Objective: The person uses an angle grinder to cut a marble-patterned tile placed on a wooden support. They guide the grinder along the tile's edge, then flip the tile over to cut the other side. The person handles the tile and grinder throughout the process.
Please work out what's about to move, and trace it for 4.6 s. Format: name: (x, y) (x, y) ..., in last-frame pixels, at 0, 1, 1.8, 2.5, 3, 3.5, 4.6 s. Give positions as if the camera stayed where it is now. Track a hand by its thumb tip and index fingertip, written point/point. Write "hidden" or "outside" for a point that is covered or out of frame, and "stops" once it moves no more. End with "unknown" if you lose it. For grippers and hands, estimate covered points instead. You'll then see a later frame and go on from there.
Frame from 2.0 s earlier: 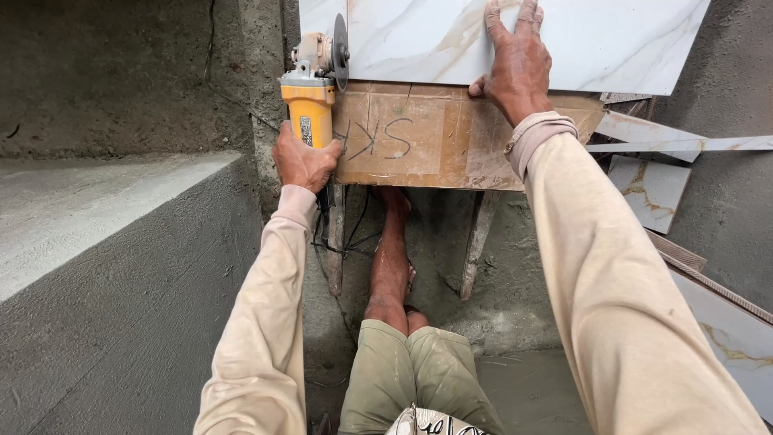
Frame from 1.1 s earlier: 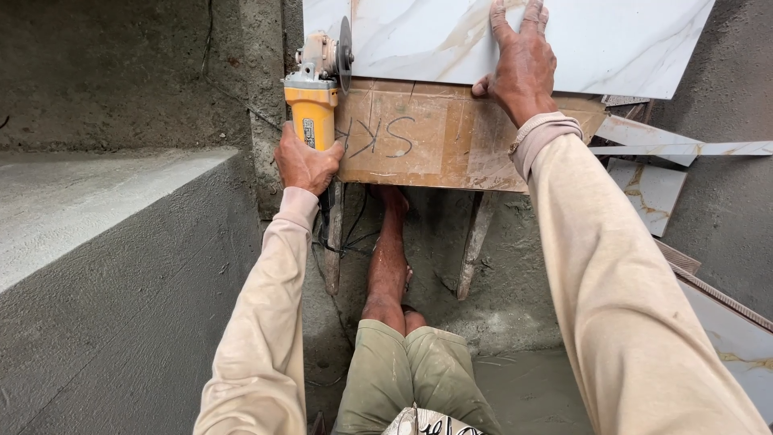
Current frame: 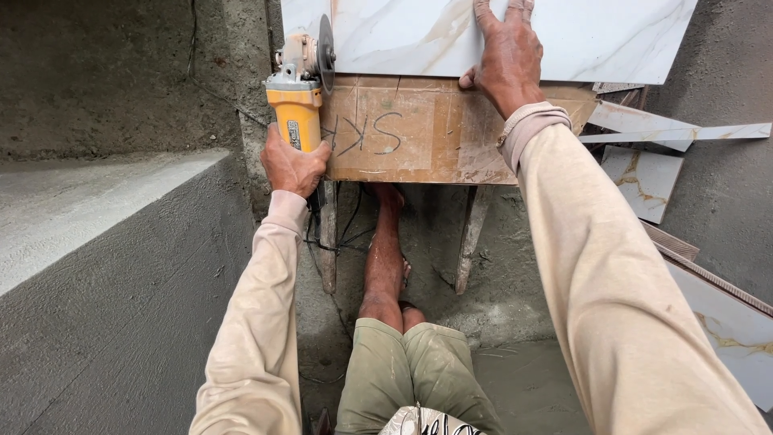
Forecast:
yellow angle grinder: (296, 101) (288, 108) outside outside outside outside outside
left hand: (327, 142)/(295, 140) (323, 138)/(291, 132) outside outside outside outside outside

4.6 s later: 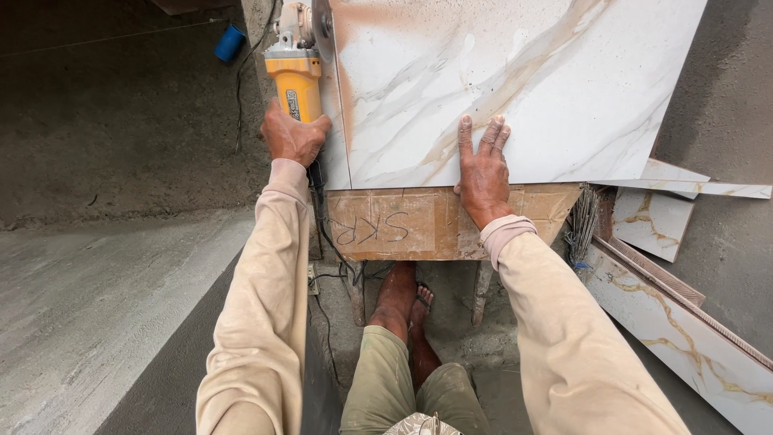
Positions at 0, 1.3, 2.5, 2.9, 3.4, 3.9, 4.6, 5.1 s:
yellow angle grinder: (295, 70) (296, 75) (298, 81) (300, 89) (301, 91) (301, 95) (302, 104) (302, 106)
left hand: (323, 120)/(297, 114) (324, 124)/(299, 118) (327, 130)/(303, 124) (327, 137)/(303, 130) (329, 139)/(304, 132) (327, 143)/(305, 138) (327, 149)/(304, 144) (327, 153)/(304, 146)

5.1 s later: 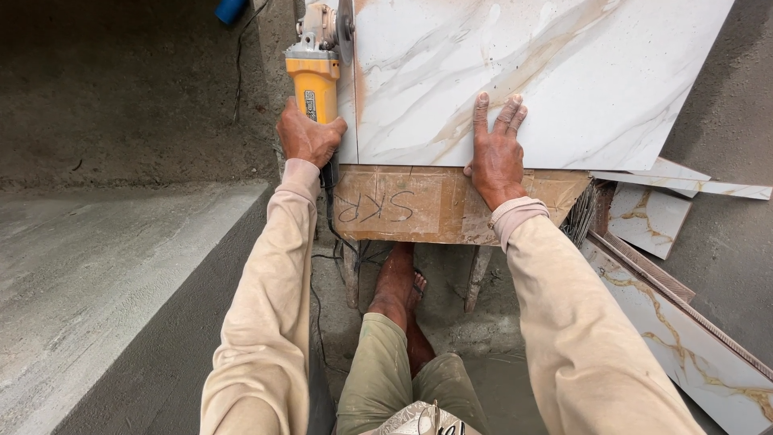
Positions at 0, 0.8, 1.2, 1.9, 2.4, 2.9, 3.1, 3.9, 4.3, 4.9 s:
yellow angle grinder: (313, 70) (314, 79) (315, 82) (315, 88) (316, 93) (315, 99) (316, 100) (317, 107) (318, 108) (317, 117)
left hand: (336, 122)/(312, 115) (337, 129)/(313, 120) (338, 131)/(314, 123) (340, 136)/(313, 131) (340, 140)/(312, 136) (343, 145)/(313, 141) (342, 146)/(313, 140) (342, 155)/(315, 146) (342, 156)/(315, 149) (343, 164)/(317, 155)

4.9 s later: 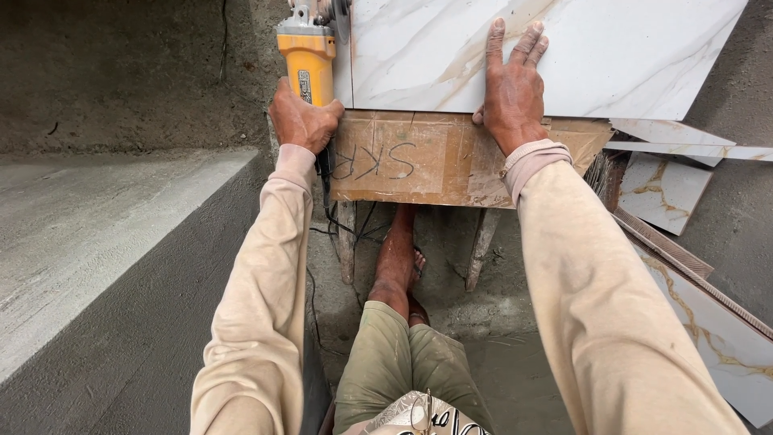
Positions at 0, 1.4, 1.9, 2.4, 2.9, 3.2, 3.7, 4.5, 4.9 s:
yellow angle grinder: (307, 48) (308, 66) (308, 69) (310, 75) (310, 79) (309, 81) (309, 85) (310, 88) (309, 94)
left hand: (337, 107)/(306, 97) (338, 117)/(306, 110) (341, 118)/(306, 113) (341, 121)/(307, 117) (341, 125)/(307, 121) (340, 126)/(307, 123) (342, 127)/(308, 126) (342, 130)/(308, 129) (341, 134)/(308, 134)

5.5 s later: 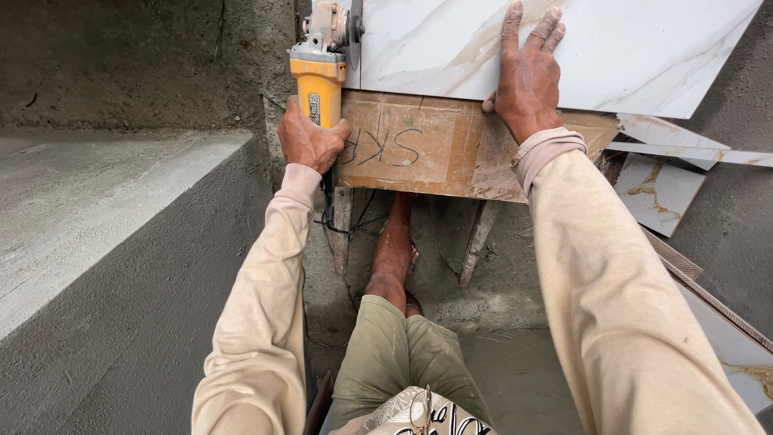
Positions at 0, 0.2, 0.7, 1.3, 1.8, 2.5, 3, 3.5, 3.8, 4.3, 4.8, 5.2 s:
yellow angle grinder: (318, 73) (317, 74) (318, 77) (318, 79) (319, 81) (319, 83) (319, 83) (320, 87) (319, 88) (319, 91) stops
left hand: (345, 120)/(312, 116) (345, 122)/(313, 118) (345, 123)/(312, 119) (346, 126)/(313, 121) (347, 129)/(314, 121) (347, 130)/(313, 125) (346, 131)/(313, 127) (345, 134)/(314, 129) (345, 135)/(314, 130) (346, 136)/(313, 133) stops

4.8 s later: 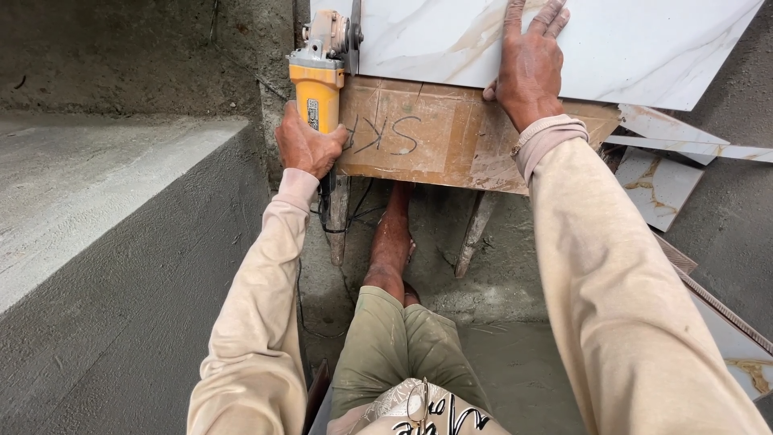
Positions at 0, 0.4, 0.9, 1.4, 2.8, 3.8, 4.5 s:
yellow angle grinder: (316, 79) (317, 81) (317, 88) (317, 97) outside outside outside
left hand: (343, 126)/(311, 120) (343, 129)/(310, 124) (345, 134)/(310, 127) (345, 140)/(312, 134) (329, 21)/(295, 6) outside outside

